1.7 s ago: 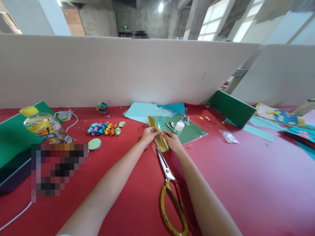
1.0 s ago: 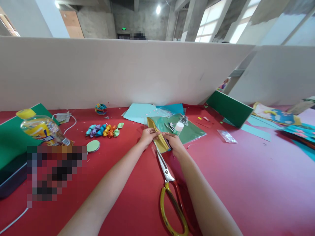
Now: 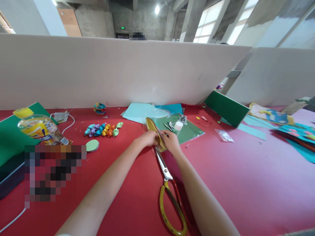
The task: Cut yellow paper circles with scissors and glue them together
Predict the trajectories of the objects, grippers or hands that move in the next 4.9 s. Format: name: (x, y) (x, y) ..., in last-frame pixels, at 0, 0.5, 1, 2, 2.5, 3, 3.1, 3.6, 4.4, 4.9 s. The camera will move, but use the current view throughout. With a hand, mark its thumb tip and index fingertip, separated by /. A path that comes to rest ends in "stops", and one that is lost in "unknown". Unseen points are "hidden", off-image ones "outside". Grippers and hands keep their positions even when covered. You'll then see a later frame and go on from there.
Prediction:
yellow paper sheets: (156, 133) (157, 134) (157, 135) (153, 134) (140, 165) outside (112, 233) (126, 214) (138, 221) (140, 235)
green paper pack in clear plastic sleeve: (181, 130) (181, 130) (182, 130) (180, 129) (170, 128) (185, 130) (191, 130) (192, 140) stops
left hand: (159, 147)/(161, 143) (160, 140)/(158, 132) (160, 128)/(150, 121) (154, 127)/(152, 129) unknown
right hand: (162, 132)/(159, 132) (163, 131)/(159, 131) (164, 130)/(160, 129) (159, 137)/(155, 133) (157, 138)/(154, 136) (158, 136)/(160, 133) (164, 132)/(166, 130) (173, 190)/(165, 178) outside outside

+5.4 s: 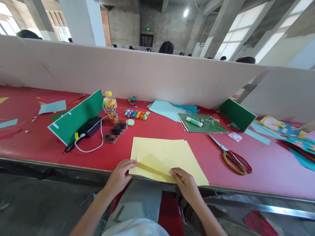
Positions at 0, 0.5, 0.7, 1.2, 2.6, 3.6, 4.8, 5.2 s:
yellow paper sheets: (164, 159) (164, 159) (161, 156) (172, 134) (171, 140) (170, 146) (172, 153) (174, 154)
left hand: (131, 171)/(138, 164) (139, 148)/(136, 144) (144, 147)/(143, 146) (141, 137)/(140, 131) (146, 138)/(146, 136) (160, 146)/(164, 143) (163, 152)/(161, 154) (165, 153)/(162, 153)
right hand: (172, 170)/(171, 176) (157, 178)/(153, 178) (171, 169)/(168, 164) (199, 140)/(198, 137) (188, 148)/(188, 144) (181, 153)/(183, 145) (158, 143)/(153, 140) (158, 142)/(154, 143)

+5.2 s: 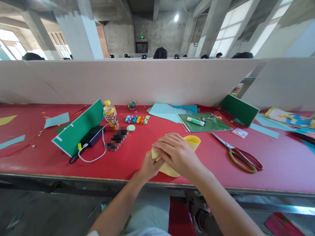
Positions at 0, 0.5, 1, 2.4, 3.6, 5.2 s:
yellow paper sheets: (174, 157) (163, 160) (155, 151) (153, 145) (151, 145) (162, 155)
large scissors with yellow and red handles: (234, 150) (234, 150) (234, 150) (221, 150) (159, 136) (188, 127)
left hand: (166, 157)/(164, 157) (159, 148)/(157, 149) (151, 142)/(150, 138) (170, 160)/(158, 146) (166, 162)/(156, 145) (187, 154)/(179, 140)
right hand: (156, 148)/(153, 148) (170, 150)/(183, 135) (162, 149)/(159, 147) (225, 153)/(222, 158) (161, 132)/(164, 138) (193, 123)/(188, 132)

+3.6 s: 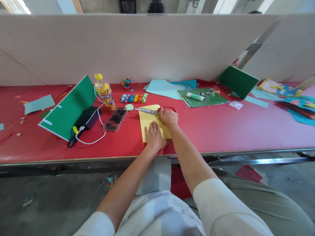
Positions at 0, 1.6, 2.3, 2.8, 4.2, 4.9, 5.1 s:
yellow paper sheets: (152, 123) (164, 131) (182, 134) (180, 131) (153, 127) (166, 142) (169, 140)
large scissors with yellow and red handles: (159, 113) (188, 102) (165, 117) (157, 112) (214, 129) stops
left hand: (168, 137)/(156, 123) (190, 127)/(181, 115) (184, 142)/(171, 130) (183, 149)/(171, 133) (145, 122)/(143, 119) (154, 156)/(163, 150) (156, 148)/(160, 147)
right hand: (161, 109)/(164, 115) (194, 97)/(187, 108) (164, 113)/(168, 117) (157, 108)/(161, 112) (218, 126)/(217, 131) (198, 147)/(191, 138) (185, 151)/(179, 144)

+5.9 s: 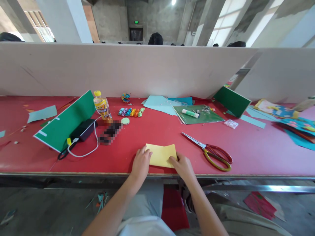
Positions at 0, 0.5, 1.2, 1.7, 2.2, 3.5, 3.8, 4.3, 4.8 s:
yellow paper sheets: (161, 155) (160, 155) (161, 155) (160, 155) (160, 155) (160, 144) (161, 144) (163, 145) (164, 151)
large scissors with yellow and red handles: (207, 148) (207, 148) (207, 148) (207, 148) (207, 148) (207, 146) (211, 143) (182, 141) (172, 142)
left hand: (151, 152)/(152, 152) (150, 151)/(151, 152) (146, 153)/(150, 151) (147, 154)/(149, 153) (146, 160)/(150, 153) (161, 159)/(153, 153) (163, 158)/(157, 156) (163, 161)/(165, 162) (180, 177)/(178, 164)
right hand: (171, 157)/(171, 160) (171, 156)/(173, 160) (171, 156)/(172, 159) (171, 156)/(173, 160) (171, 156)/(174, 160) (211, 153)/(213, 151) (211, 151)/(216, 148) (182, 148)/(184, 150) (171, 140)/(176, 145)

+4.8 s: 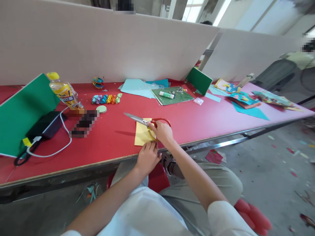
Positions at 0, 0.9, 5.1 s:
large scissors with yellow and red handles: (150, 125) (144, 118) hidden
right hand: (149, 123)/(154, 127) (145, 115)/(149, 119) unknown

